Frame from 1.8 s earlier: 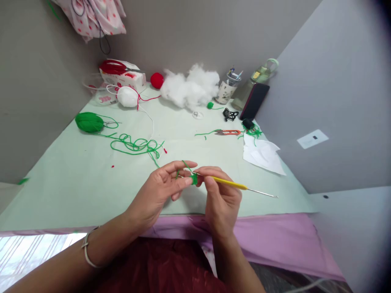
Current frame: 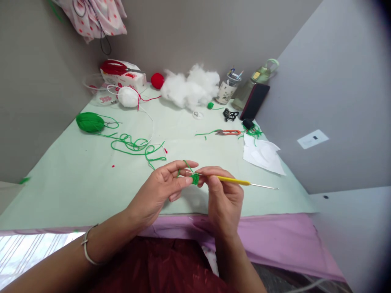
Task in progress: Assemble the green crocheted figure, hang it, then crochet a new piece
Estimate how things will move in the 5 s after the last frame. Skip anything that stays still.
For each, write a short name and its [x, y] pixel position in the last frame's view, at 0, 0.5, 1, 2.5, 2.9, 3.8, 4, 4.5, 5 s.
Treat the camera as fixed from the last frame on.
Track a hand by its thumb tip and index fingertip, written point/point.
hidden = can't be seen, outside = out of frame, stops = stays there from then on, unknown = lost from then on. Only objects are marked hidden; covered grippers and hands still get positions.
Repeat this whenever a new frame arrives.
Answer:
yellow-handled crochet hook: [232, 180] [227, 169] [233, 180] [242, 186] [235, 181] [240, 183] [229, 195] [232, 185] [240, 195]
right hand: [209, 174]/[201, 173] [217, 169]/[208, 174] [214, 175]/[205, 175] [214, 179]/[206, 177] [217, 177]/[206, 177] [216, 179]/[205, 177] [203, 184]/[196, 178] [211, 176]/[202, 176] [214, 187]/[203, 184]

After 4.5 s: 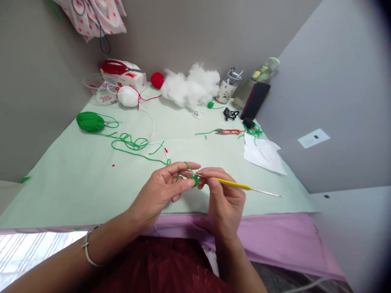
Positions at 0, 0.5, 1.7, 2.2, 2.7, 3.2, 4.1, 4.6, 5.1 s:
yellow-handled crochet hook: [233, 184] [240, 194] [205, 214] [232, 185] [239, 180] [208, 215] [230, 184] [240, 185] [207, 218]
right hand: [211, 176]/[202, 175] [215, 186]/[203, 183] [198, 188]/[191, 180] [209, 178]/[201, 175] [219, 178]/[208, 179] [200, 188]/[191, 182] [210, 176]/[202, 175] [217, 181]/[206, 179] [197, 191]/[188, 183]

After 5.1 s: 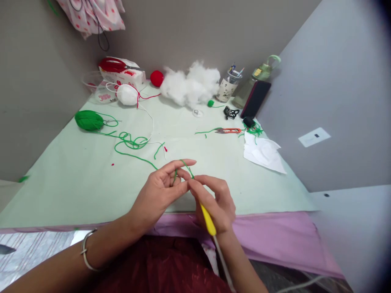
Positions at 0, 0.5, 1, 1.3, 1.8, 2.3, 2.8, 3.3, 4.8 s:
yellow-handled crochet hook: [207, 217] [228, 191] [231, 183] [234, 178] [240, 198] [241, 182] [237, 196] [231, 184] [243, 185]
right hand: [196, 191]/[188, 183] [202, 181]/[195, 176] [210, 176]/[203, 174] [216, 174]/[207, 173] [214, 187]/[203, 183] [217, 178]/[206, 176] [210, 183]/[202, 177] [208, 177]/[201, 176] [221, 181]/[210, 180]

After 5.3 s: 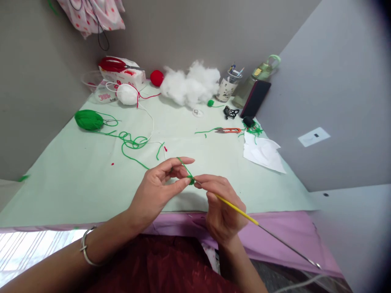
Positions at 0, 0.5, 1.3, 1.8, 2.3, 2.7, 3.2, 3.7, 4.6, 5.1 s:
yellow-handled crochet hook: [236, 208] [242, 200] [234, 182] [234, 175] [233, 178] [238, 178] [247, 195] [248, 196] [213, 218] [240, 185]
left hand: [193, 177]/[193, 162] [193, 173]/[198, 161] [196, 177]/[199, 166] [196, 180]/[202, 163] [196, 180]/[196, 160] [195, 179]/[197, 162] [195, 181]/[198, 162] [195, 180]/[198, 164] [192, 176]/[193, 156] [192, 170]/[194, 156]
right hand: [207, 192]/[200, 187] [214, 186]/[204, 181] [213, 176]/[205, 175] [220, 173]/[212, 174] [214, 174]/[206, 174] [222, 176]/[212, 177] [222, 184]/[212, 183] [220, 186]/[208, 185] [196, 191]/[190, 183] [220, 179]/[212, 178]

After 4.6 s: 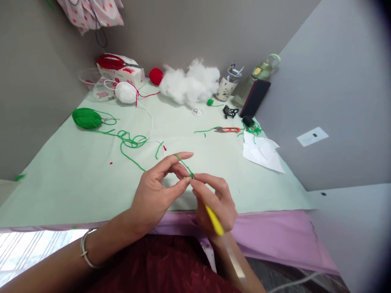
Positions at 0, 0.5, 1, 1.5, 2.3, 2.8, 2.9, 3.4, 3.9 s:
yellow-handled crochet hook: [213, 218] [241, 185] [236, 184] [233, 181] [216, 199] [231, 177] [233, 175] [238, 196] [202, 217]
left hand: [192, 176]/[193, 155] [192, 170]/[194, 155] [200, 181]/[201, 160] [199, 184]/[204, 166] [195, 174]/[197, 158] [195, 179]/[195, 158] [195, 177]/[195, 158] [194, 177]/[195, 161] [195, 178]/[197, 162]
right hand: [196, 191]/[190, 183] [220, 179]/[213, 178] [215, 177]/[207, 178] [213, 176]/[205, 175] [203, 177]/[197, 172] [211, 172]/[203, 171] [216, 172]/[207, 172] [213, 187]/[203, 181] [195, 190]/[187, 182]

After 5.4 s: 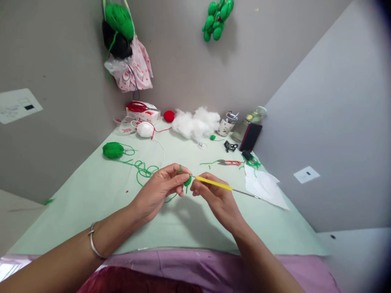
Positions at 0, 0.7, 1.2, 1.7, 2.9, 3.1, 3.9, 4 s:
yellow-handled crochet hook: [214, 183] [182, 182] [173, 187] [173, 189] [174, 182] [174, 182] [172, 186] [172, 187]
small green crochet piece with yarn: [188, 181] [180, 167] [178, 170] [177, 175] [178, 168] [178, 168] [173, 166] [172, 169]
left hand: [193, 174]/[191, 176] [185, 161]/[185, 165] [183, 170]/[180, 176] [181, 178]/[179, 177] [180, 168]/[182, 168] [179, 167]/[180, 170] [177, 172]/[174, 173] [175, 175]/[173, 174]
right hand: [193, 184]/[191, 190] [191, 162]/[193, 170] [186, 169]/[190, 179] [184, 167]/[187, 176] [189, 162]/[187, 170] [187, 160]/[185, 169] [179, 174]/[172, 173] [178, 175]/[173, 174]

